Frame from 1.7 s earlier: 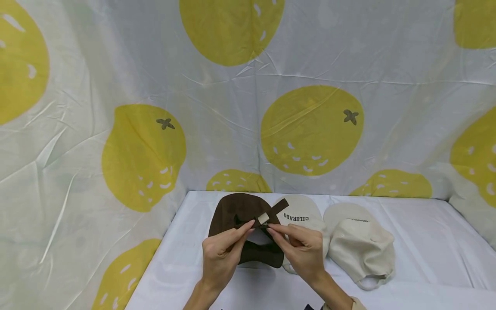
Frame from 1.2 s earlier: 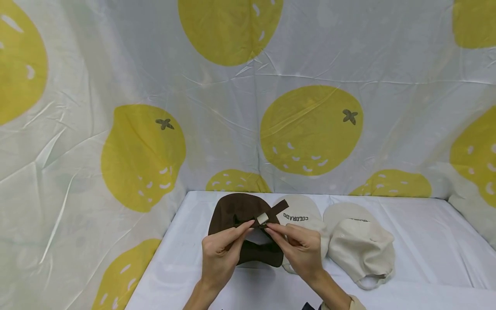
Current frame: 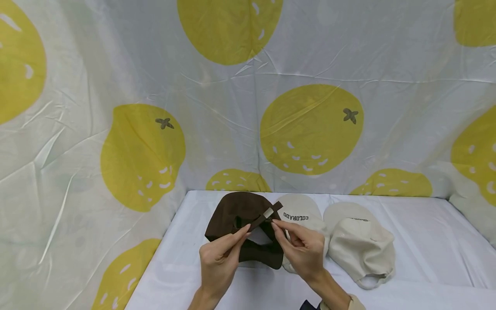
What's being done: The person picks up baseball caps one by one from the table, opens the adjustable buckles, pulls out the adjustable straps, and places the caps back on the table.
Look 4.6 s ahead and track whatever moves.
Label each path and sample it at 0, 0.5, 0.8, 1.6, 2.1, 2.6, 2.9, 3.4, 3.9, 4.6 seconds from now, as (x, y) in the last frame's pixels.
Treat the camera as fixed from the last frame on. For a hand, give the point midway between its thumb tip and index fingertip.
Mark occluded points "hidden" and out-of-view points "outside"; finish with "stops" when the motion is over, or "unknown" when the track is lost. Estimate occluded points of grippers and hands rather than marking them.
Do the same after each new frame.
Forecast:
dark brown baseball cap: (243, 226) (242, 227) (242, 227) (244, 228) (245, 229) (246, 230) (248, 230) (251, 231) (252, 234) (266, 273)
left hand: (244, 232) (243, 236) (242, 238) (226, 245) (226, 250) (227, 253) (228, 254) (233, 260) (233, 262) (245, 256)
right hand: (270, 226) (269, 227) (269, 227) (273, 228) (273, 232) (276, 236) (280, 239) (284, 246) (286, 249) (287, 252)

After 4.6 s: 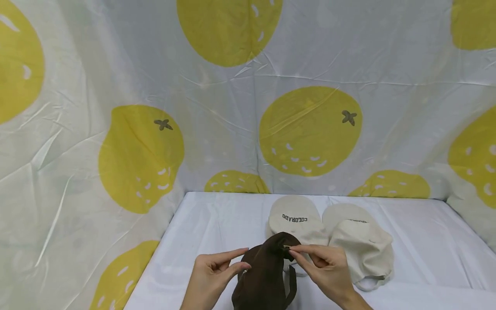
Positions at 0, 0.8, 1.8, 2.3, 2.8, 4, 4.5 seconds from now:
dark brown baseball cap: (265, 275) (261, 275) (257, 276) (252, 275) (254, 279) (246, 262) (240, 237)
left hand: (244, 258) (240, 266) (238, 259) (234, 256) (235, 256) (230, 236) (226, 211)
right hand: (287, 254) (286, 253) (286, 262) (290, 270) (270, 260) (254, 238) (247, 213)

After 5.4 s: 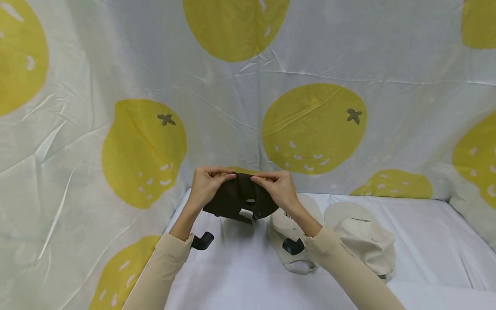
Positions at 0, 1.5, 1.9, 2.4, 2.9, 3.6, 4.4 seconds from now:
dark brown baseball cap: (241, 196) (240, 220) stops
left hand: (231, 175) (224, 210) (223, 215) (221, 216) (223, 215) (253, 218) (280, 232)
right hand: (247, 178) (239, 212) (238, 217) (236, 218) (246, 213) (275, 215) (306, 224)

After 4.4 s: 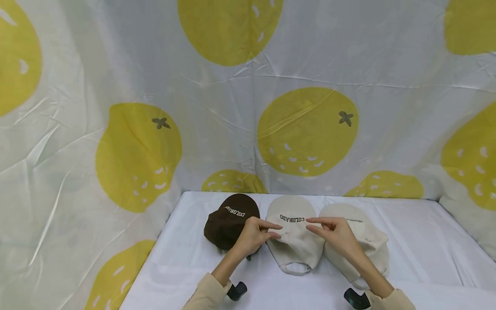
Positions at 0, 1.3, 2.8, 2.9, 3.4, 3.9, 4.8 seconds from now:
left hand: (276, 234) (279, 238) (276, 237) (275, 237) (272, 235) (273, 234) (275, 224)
right hand: (302, 225) (298, 233) (296, 233) (295, 233) (293, 233) (294, 232) (299, 226)

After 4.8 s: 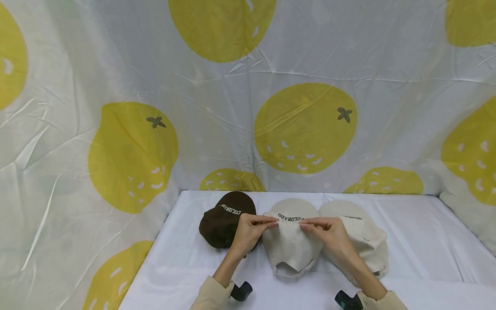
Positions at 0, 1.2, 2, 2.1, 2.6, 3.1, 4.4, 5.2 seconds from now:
cream COLORADO baseball cap: (292, 237) (293, 254) (292, 255) (291, 255) (289, 256) (287, 253) (281, 249) (282, 253)
left hand: (273, 224) (273, 223) (274, 223) (274, 223) (272, 220) (269, 218) (265, 215) (265, 216)
right hand: (297, 225) (306, 224) (306, 225) (306, 225) (303, 226) (300, 230) (288, 241) (294, 240)

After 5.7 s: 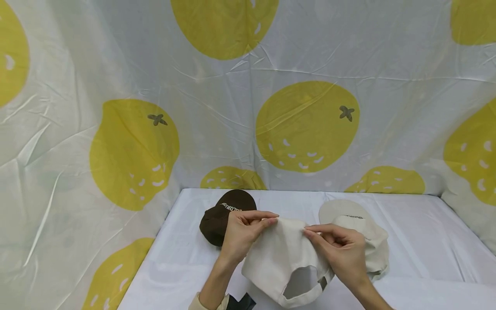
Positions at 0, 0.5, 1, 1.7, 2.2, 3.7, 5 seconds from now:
cream COLORADO baseball cap: (287, 258) (290, 260) (291, 257) (295, 248) (295, 246) (296, 243) (282, 233)
left hand: (272, 219) (275, 222) (284, 233) (300, 267) (305, 283) (298, 259) (267, 225)
right hand: (303, 234) (306, 232) (307, 228) (311, 223) (311, 222) (309, 219) (296, 241)

